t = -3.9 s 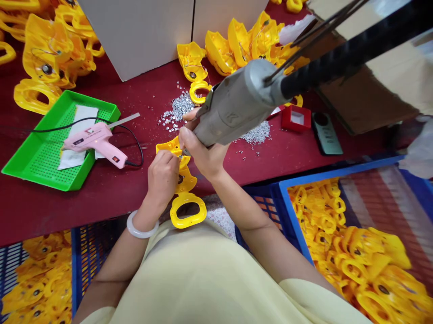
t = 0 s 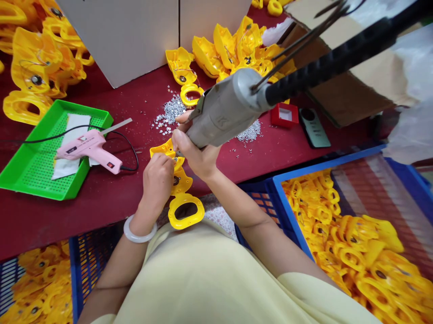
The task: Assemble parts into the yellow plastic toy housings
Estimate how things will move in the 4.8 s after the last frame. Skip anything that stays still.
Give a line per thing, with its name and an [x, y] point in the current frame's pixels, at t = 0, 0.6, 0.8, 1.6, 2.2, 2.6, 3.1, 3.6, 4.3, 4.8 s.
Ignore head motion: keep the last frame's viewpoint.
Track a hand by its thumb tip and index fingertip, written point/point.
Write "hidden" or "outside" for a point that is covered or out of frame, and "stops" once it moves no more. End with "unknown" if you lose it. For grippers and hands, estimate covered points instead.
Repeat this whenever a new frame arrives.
yellow plastic toy housing with ring handle: [180, 183] [180, 183] [180, 183] [182, 183] [186, 185] [193, 188] [193, 179] [191, 176] [191, 174] [185, 174]
gray electric screwdriver: [221, 112] [216, 116] [216, 116] [203, 107] [260, 129] [298, 145] [338, 157] [334, 185] stops
left hand: [174, 160]/[174, 172] [172, 161]/[174, 170] [173, 161]/[176, 168] [172, 160]/[177, 166] [177, 163]/[178, 171] [181, 173]/[181, 177] [156, 174]/[157, 167] [167, 178]/[169, 177] [176, 174]/[178, 176] [189, 186]/[185, 183]
right hand: [173, 130]/[176, 128] [168, 134]/[176, 126] [164, 134]/[172, 129] [165, 134]/[166, 131] [196, 130]/[200, 121] [211, 136]/[210, 127] [287, 155]/[309, 142] [282, 188]/[279, 182] [195, 180]/[195, 182] [185, 179]/[187, 179]

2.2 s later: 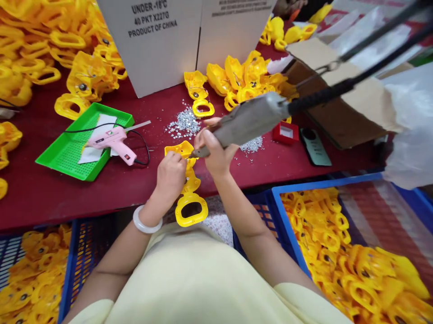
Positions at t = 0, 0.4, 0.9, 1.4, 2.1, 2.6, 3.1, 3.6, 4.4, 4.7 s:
yellow plastic toy housing with ring handle: [189, 182] [195, 185] [195, 177] [194, 172] [194, 172] [189, 170] stops
gray electric screwdriver: [242, 124] [260, 129] [318, 159] [304, 168] stops
left hand: [183, 161]/[183, 168] [185, 170]/[185, 175] [164, 168]/[166, 163] [173, 172]/[175, 172] [181, 170]/[182, 173] [191, 181]/[188, 178] [186, 179]/[187, 179] [175, 173]/[183, 169] [183, 167]/[185, 167] [184, 177]/[194, 174]
right hand: [201, 128]/[205, 123] [212, 132]/[212, 127] [281, 162]/[300, 152] [272, 187]/[270, 182] [197, 178]/[196, 179] [189, 174]/[190, 175] [189, 177]/[191, 179] [194, 172]/[195, 175] [189, 182]/[189, 184] [190, 178]/[189, 179]

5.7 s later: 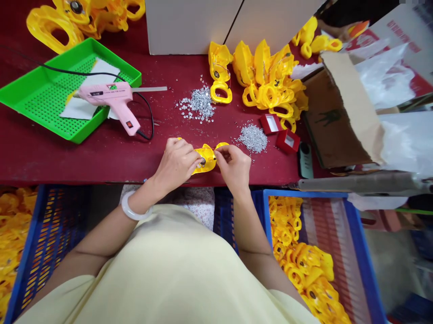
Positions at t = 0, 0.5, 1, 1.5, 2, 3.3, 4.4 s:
left hand: [201, 159]/[196, 162] [199, 160]/[196, 162] [200, 161]/[196, 163] [196, 163]/[194, 166] [199, 172]/[196, 169] stops
right hand: [216, 152]/[214, 153] [203, 154]/[205, 155] [200, 159]/[200, 161] [198, 163]/[199, 165] [219, 157]/[218, 159] [215, 157]/[213, 157] [222, 169]/[213, 162]

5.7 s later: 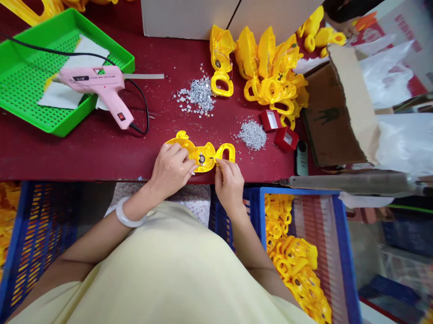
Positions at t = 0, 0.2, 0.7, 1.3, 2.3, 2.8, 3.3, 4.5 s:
yellow plastic toy housing with ring handle: [201, 156] [201, 156] [200, 156] [200, 155] [209, 160] [163, 159] [133, 174] [126, 172]
left hand: [196, 164]/[193, 165] [196, 164]/[192, 166] [194, 163]/[191, 167] [190, 162]/[193, 161] [182, 150]/[184, 148] [173, 199]/[172, 203] [170, 171]/[164, 172] [167, 162]/[172, 161]
right hand: [218, 169]/[213, 159] [219, 168]/[211, 159] [217, 170]/[210, 164] [218, 170]/[212, 163] [188, 193]/[185, 190] [210, 172]/[200, 170] [181, 162]/[176, 169] [173, 140]/[172, 136]

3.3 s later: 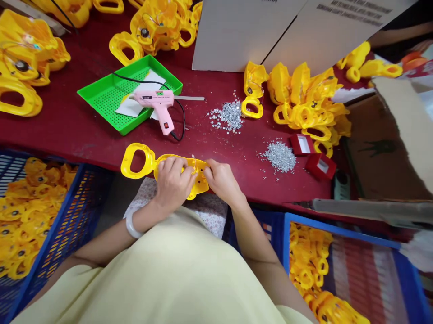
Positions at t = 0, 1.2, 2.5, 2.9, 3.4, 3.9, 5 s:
yellow plastic toy housing with ring handle: [166, 169] [163, 166] [93, 164] [92, 164] [92, 164] [92, 163] [110, 163]
pink hot glue gun: [158, 103] [158, 103] [172, 153] [173, 153] [171, 153] [169, 152] [153, 103]
left hand: [197, 172]/[191, 172] [197, 164]/[200, 164] [123, 142]/[129, 142] [122, 141]/[129, 143] [122, 142]/[130, 142] [122, 142]/[128, 142] [148, 152]/[150, 156]
right hand: [207, 167]/[201, 173] [205, 146]/[203, 143] [163, 169]/[168, 173] [164, 169]/[171, 172] [163, 169]/[170, 167] [163, 169]/[172, 172] [165, 116]/[169, 117]

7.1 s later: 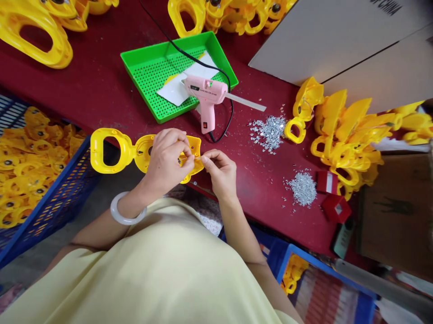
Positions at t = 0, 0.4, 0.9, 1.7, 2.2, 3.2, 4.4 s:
yellow plastic toy housing with ring handle: [145, 154] [146, 155] [146, 155] [142, 156] [144, 152] [147, 149] [118, 128]
left hand: [190, 153]/[189, 158] [190, 153]/[189, 157] [192, 153]/[189, 157] [193, 176]/[197, 159] [193, 179]/[197, 160] [189, 180]/[198, 156] [130, 151]/[98, 101]
right hand: [200, 158]/[203, 160] [200, 156]/[203, 160] [200, 156]/[203, 158] [197, 157]/[191, 149] [198, 158]/[191, 150] [196, 159]/[188, 154] [206, 160]/[202, 154]

